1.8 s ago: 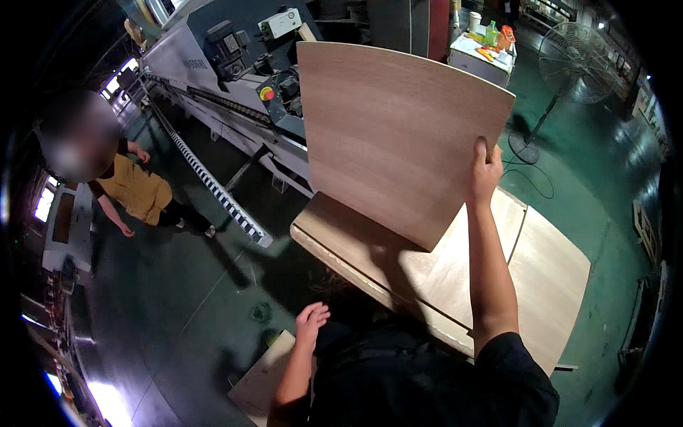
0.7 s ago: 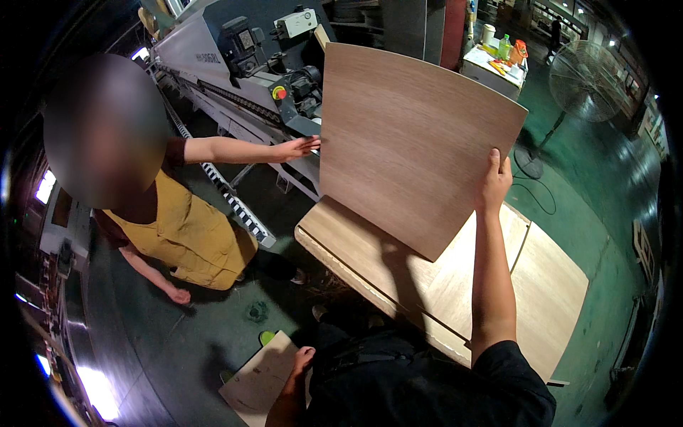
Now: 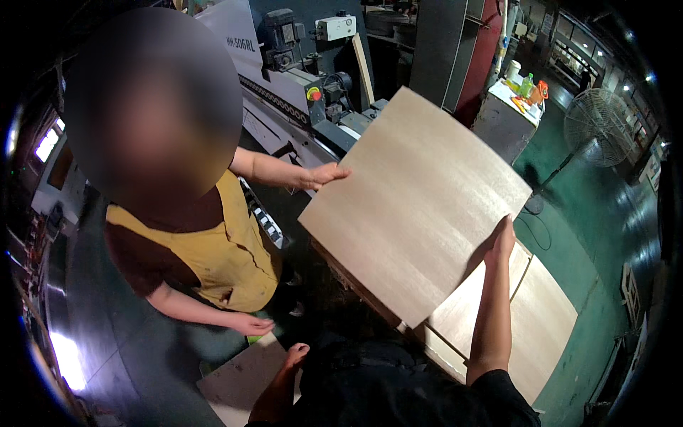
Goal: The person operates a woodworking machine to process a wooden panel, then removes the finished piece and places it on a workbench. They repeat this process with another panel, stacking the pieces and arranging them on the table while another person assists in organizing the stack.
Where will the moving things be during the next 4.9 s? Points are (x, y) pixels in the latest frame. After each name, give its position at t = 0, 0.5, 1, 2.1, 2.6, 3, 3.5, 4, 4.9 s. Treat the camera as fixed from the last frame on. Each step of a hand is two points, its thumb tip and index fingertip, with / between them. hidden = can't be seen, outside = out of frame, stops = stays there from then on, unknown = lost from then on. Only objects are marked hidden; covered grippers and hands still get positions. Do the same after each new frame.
large light wood panel: (414, 205) (400, 241) stops
left hand: (307, 348)/(308, 349) (301, 347)/(301, 350) (295, 345)/(295, 346) (367, 315)/(381, 322) (325, 344)/(326, 341) (310, 352)/(309, 352) (315, 348)/(313, 346) (317, 349)/(315, 348) (306, 349)/(305, 348)
right hand: (508, 215)/(499, 212) (490, 242)/(482, 244) (488, 256)/(485, 253) (468, 299)/(470, 292) (465, 304)/(468, 296) stops

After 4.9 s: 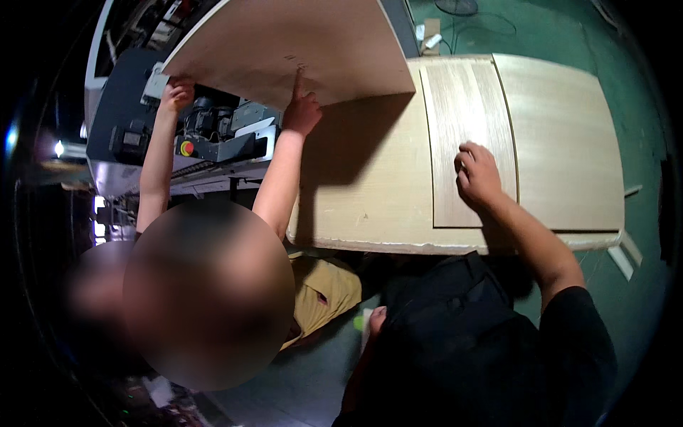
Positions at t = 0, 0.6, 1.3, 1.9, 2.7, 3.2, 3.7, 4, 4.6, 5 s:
large light wood panel: (299, 51) (299, 51) (299, 51) (282, 32) (325, 167) (336, 188) (342, 210) (342, 220) (359, 211) (316, 203)
left hand: (385, 307)/(386, 306) (383, 305)/(385, 306) (381, 299)/(380, 297) (384, 302)/(383, 302) (384, 305)/(385, 303) (380, 299)/(382, 298) (371, 324)/(375, 319) (338, 341)/(342, 329) (409, 336)/(410, 323) (536, 260)/(532, 241)
right hand: (465, 169)/(462, 160) (466, 169)/(463, 158) (458, 154)/(456, 141) (395, 19)/(385, 28) (400, 136)/(408, 130) (406, 174)/(412, 165) (433, 203)/(455, 180) (435, 221)/(446, 198) (426, 214)/(428, 201) (553, 169)/(552, 156)

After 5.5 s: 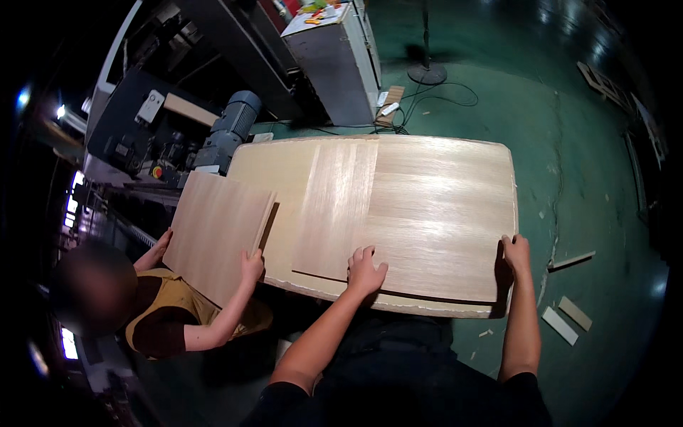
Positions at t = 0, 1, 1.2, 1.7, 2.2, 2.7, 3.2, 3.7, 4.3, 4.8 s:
square light wood panel: (440, 217) (389, 236) (357, 240) (332, 251) (314, 255) (269, 263) (239, 249) stops
narrow light wood panel: (333, 208) (333, 208) (333, 208) (333, 208) (333, 208) (333, 208) (333, 208) (354, 213) (351, 207) (395, 195)
narrow light wood panel: hidden (439, 193) (439, 193) (439, 193) (439, 193) (439, 193) (439, 193) (457, 218) (460, 219) (451, 188)
left hand: (381, 263)/(370, 247) (338, 294)/(339, 291) (321, 300)/(324, 299) (307, 301)/(311, 300) (295, 301)/(299, 298) (288, 338)/(288, 323) (356, 318)/(357, 309) (323, 252)/(309, 238) (302, 245)/(286, 237) (320, 244)/(327, 222)
right hand: (505, 237)/(513, 241) (494, 231)/(495, 233) (464, 223)/(466, 224) (442, 226)/(444, 227) (435, 231)/(439, 230) (354, 255)/(358, 242) (389, 268)/(389, 260) (497, 263)/(516, 255) (504, 256)/(514, 253) (433, 252)/(445, 213)

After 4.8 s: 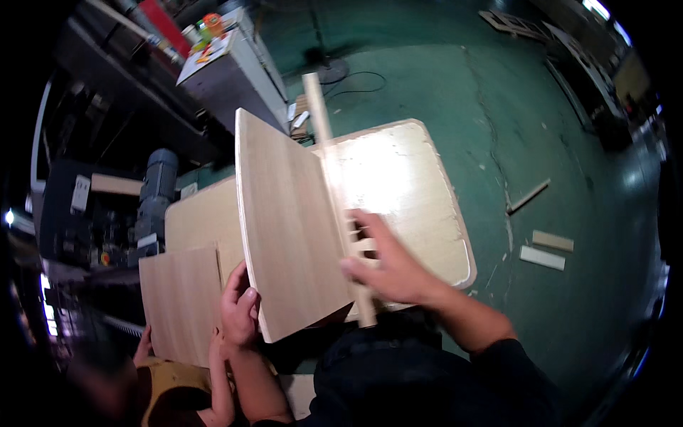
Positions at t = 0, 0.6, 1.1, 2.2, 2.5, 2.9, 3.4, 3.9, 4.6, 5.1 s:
narrow light wood panel: (290, 222) (332, 215) (359, 216) (259, 343) (206, 369) hidden hidden hidden hidden hidden
narrow light wood panel: (339, 197) (347, 212) (387, 204) (238, 260) (179, 300) (161, 333) stops
left hand: (247, 288)/(249, 263) (326, 304)/(331, 264) (420, 316)/(418, 275) (242, 322)/(214, 318) (191, 351)/(174, 351) (211, 381)/(200, 386) (297, 337)/(291, 335) (282, 299)/(273, 291) stops
right hand: (351, 263)/(353, 218) (351, 292)/(358, 236) (436, 260)/(427, 213) (353, 276)/(353, 263) (338, 291)/(332, 289) (343, 293)/(341, 294) (344, 278)/(336, 272) (398, 248)/(393, 226) (396, 253)/(401, 233) (385, 256)/(394, 235)

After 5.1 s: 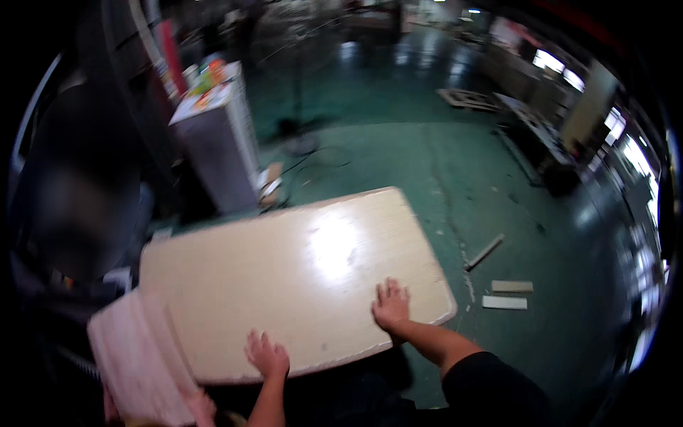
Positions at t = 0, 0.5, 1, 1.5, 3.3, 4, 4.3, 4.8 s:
left hand: (277, 347)/(265, 335) (275, 343)/(260, 331) (239, 337)/(227, 325) (233, 337)/(218, 327) outside (219, 342)/(201, 336) stops

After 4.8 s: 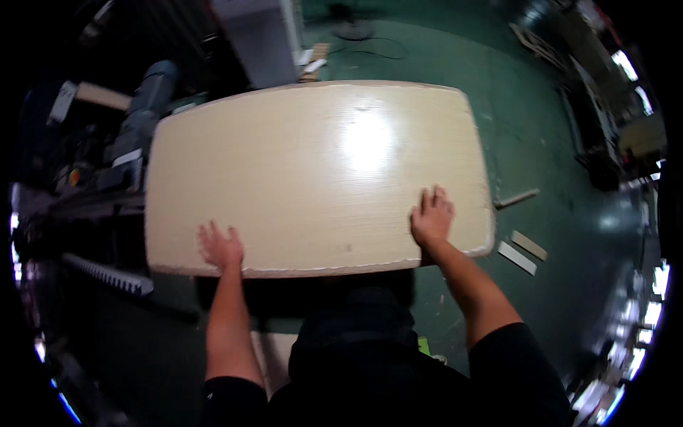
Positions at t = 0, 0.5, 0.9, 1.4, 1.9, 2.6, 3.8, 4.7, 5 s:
right hand: (417, 208)/(427, 190) (421, 210)/(431, 193) (415, 233)/(416, 200) (432, 232)/(422, 190) (398, 219)/(395, 196) (163, 286)/(165, 256) (183, 273)/(200, 245) (183, 262)/(201, 238) (179, 268)/(195, 242)

